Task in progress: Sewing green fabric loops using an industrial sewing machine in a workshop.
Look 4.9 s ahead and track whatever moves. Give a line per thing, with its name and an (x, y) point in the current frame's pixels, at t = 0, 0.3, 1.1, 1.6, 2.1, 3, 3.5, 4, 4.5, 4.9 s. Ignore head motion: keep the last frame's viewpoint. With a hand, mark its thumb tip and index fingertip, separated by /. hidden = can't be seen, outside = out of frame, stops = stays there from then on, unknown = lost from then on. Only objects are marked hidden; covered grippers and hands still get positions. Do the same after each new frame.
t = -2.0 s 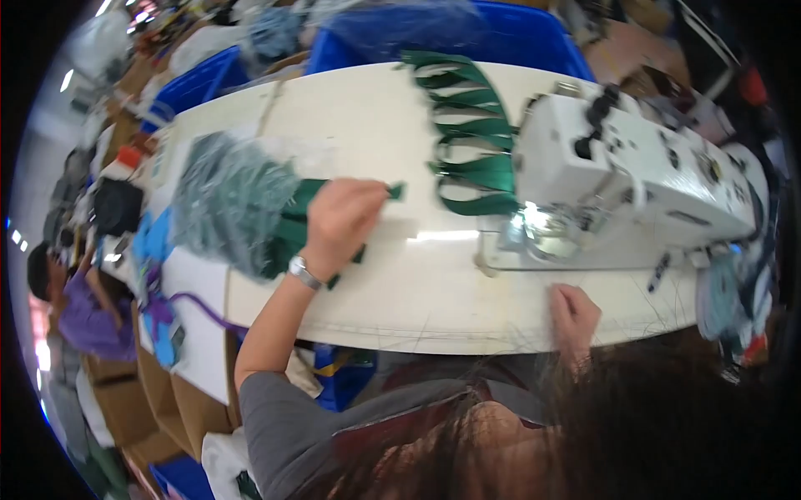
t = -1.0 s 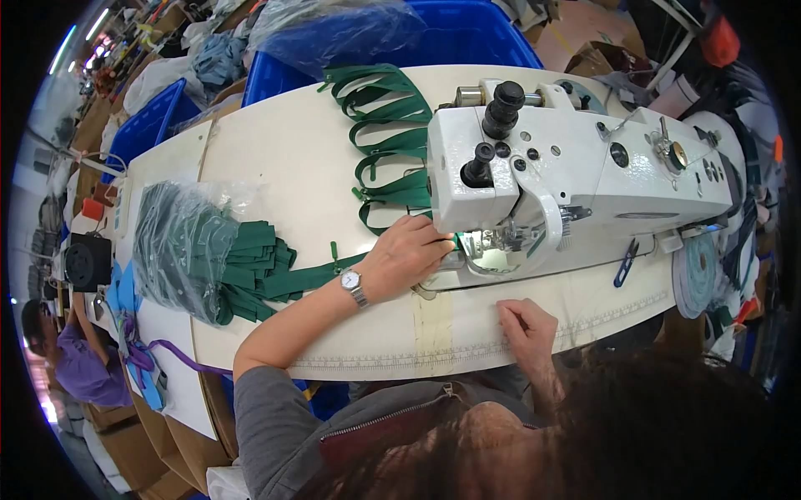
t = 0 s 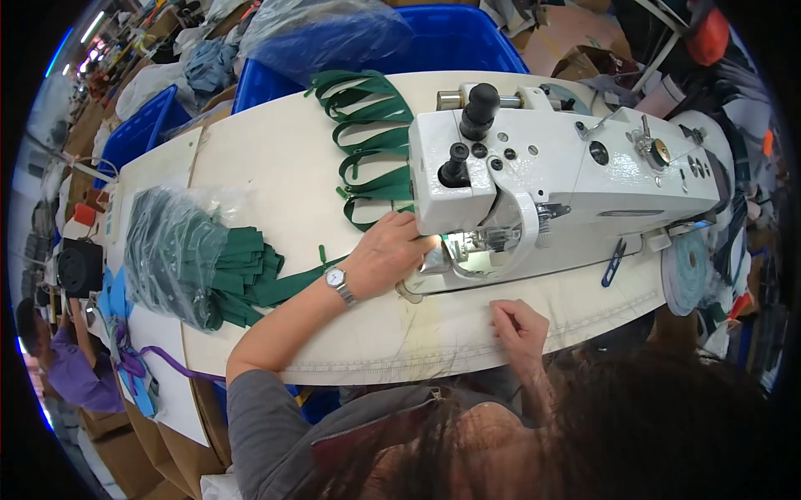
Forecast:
green zipper strip: (323, 271) (303, 268) (405, 256) (368, 238) (361, 237) (361, 225) (362, 222) (361, 220) stops
left hand: (417, 257)/(432, 245) (379, 254)/(384, 243) (365, 275)/(374, 257) (411, 272)/(425, 263) (408, 279)/(426, 270) (415, 262)/(434, 251) (418, 261)/(436, 250) (419, 260)/(435, 249) (417, 250)/(434, 241) (341, 250)/(348, 243)
right hand: (493, 312)/(491, 307) (492, 315)/(490, 309) (420, 301)/(414, 305) (508, 317)/(502, 312) (502, 319)/(498, 311) stops

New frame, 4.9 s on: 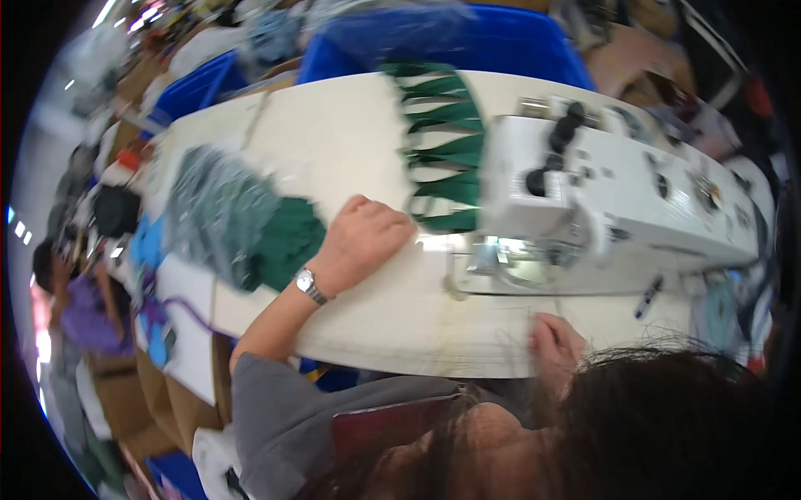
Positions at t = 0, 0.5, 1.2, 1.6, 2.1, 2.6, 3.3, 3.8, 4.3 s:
green zipper strip: hidden (292, 209) (357, 232) (373, 239) (375, 238) (376, 236) (376, 235) (377, 236) (381, 221)
left hand: (394, 235)/(402, 229) (290, 230)/(294, 216) (444, 257)/(452, 255) (468, 266)/(483, 257) (472, 265)/(485, 253) (474, 260)/(483, 253) (475, 259)/(486, 251) (471, 257)/(482, 248) (383, 232)/(384, 216)

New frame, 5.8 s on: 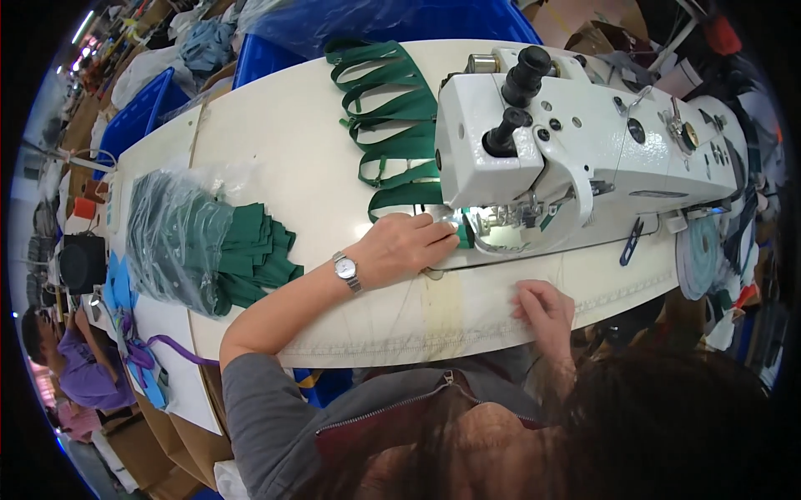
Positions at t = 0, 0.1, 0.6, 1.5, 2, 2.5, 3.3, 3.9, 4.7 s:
green zipper strip: (378, 203) (374, 196) (373, 192) (373, 190) (378, 185) (375, 178) stops
green zipper strip: hidden hidden hidden hidden hidden hidden (230, 240) (324, 245) (326, 238)
green zipper strip: hidden hidden hidden hidden hidden hidden (241, 216) (286, 205) (286, 205)
left hand: (434, 248)/(449, 238) (433, 238)/(449, 228) (431, 232)/(448, 220) (435, 230)/(455, 221) (436, 225)/(454, 219) (391, 232)/(399, 226) (303, 228)/(298, 220) (439, 244)/(453, 231) (438, 230)/(450, 222)

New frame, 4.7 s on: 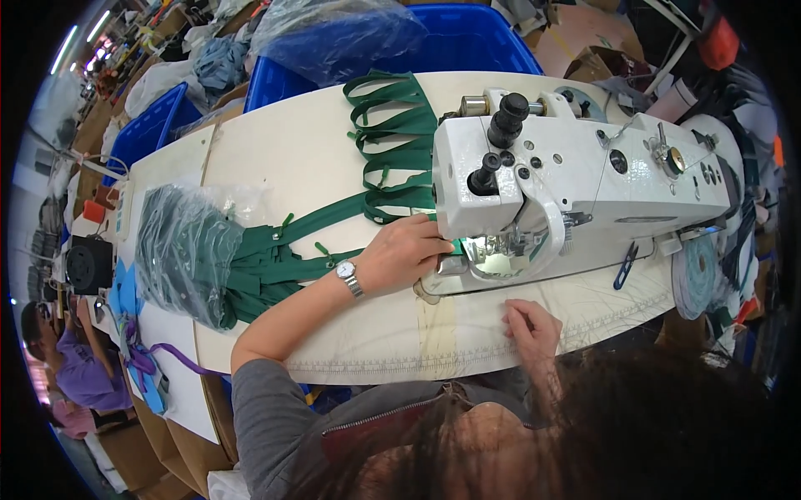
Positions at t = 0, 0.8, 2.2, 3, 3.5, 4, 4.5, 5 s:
green zipper strip: (329, 262) (331, 266) (333, 266) (416, 286) (383, 247) (375, 222) (377, 217) (381, 209)
left hand: (436, 258)/(447, 251) (440, 263)/(452, 254) (442, 257)/(449, 249) (414, 273)/(426, 227) (424, 299)/(451, 289) (429, 259)/(444, 251) (436, 257)/(449, 248) (438, 250)/(446, 245)
right hand: (509, 312)/(507, 303) (511, 311)/(508, 303) (514, 312)/(510, 303) (405, 328)/(402, 315) (462, 291)/(452, 307) (510, 317)/(505, 309) stops

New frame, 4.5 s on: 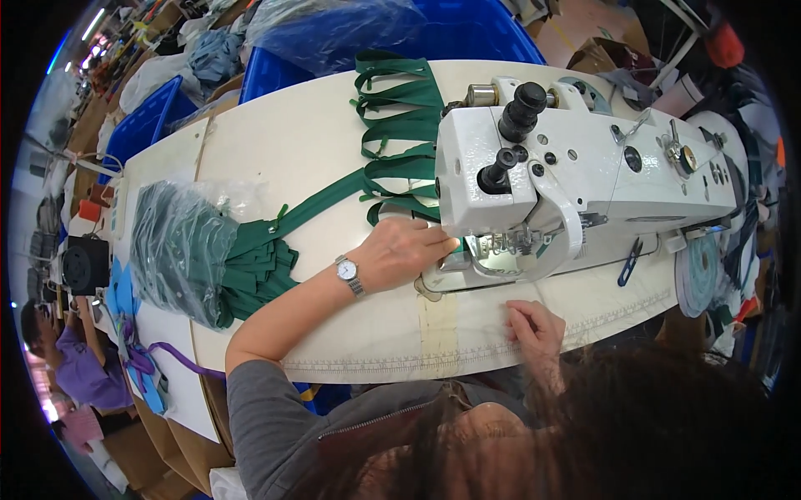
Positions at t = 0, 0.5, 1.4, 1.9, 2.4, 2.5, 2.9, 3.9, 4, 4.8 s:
green zipper strip: (377, 211) (382, 204) (373, 195) stops
green zipper strip: (287, 224) (287, 224) (326, 207) (348, 259) (329, 269) (328, 269) (332, 266) (337, 261) (338, 259) (412, 272)
left hand: (438, 253)/(451, 243) (440, 245)/(447, 240) (328, 212)/(332, 202) (428, 265)/(438, 253) (435, 264)/(445, 254) (436, 263)/(447, 254) (440, 256)/(448, 249) (440, 252)/(450, 244) (439, 247)/(448, 239) (411, 250)/(415, 217)
right hand: (512, 314)/(508, 305) (515, 313)/(510, 305) (513, 308)/(509, 300) (497, 314)/(497, 300) (497, 319)/(496, 308) (498, 319)/(495, 308) (497, 319)/(494, 307) (500, 315)/(497, 303) (502, 314)/(499, 302) (419, 322)/(415, 298)

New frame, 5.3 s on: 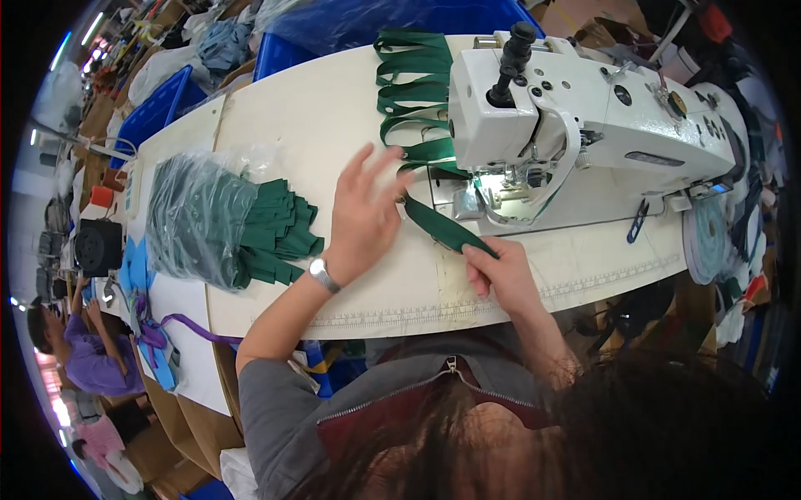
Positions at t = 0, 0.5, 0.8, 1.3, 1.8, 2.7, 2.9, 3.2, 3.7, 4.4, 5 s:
green zipper strip: (423, 214) (398, 176) (399, 174) (399, 171) (399, 167) (392, 162) stops
green zipper strip: hidden hidden hidden hidden hidden hidden (266, 192) (277, 185) (352, 207) (353, 215) (358, 216)
left hand: (387, 195)/(407, 169) (442, 221)/(462, 210) (452, 214)/(459, 210) (455, 210)/(465, 201) (455, 207)/(463, 200) (247, 206)/(248, 197) (263, 203)/(264, 190) (275, 195)/(276, 189) (450, 218)/(460, 210) (454, 208)/(462, 204) (459, 210)/(470, 200)
right hand: (470, 243)/(461, 249) (528, 269)/(520, 264) (523, 270)/(516, 263) (523, 270)/(516, 263) (520, 273)/(518, 261) (528, 266)/(524, 257) (526, 260)/(521, 253) (530, 260)/(527, 252) (518, 264)/(517, 255) stops

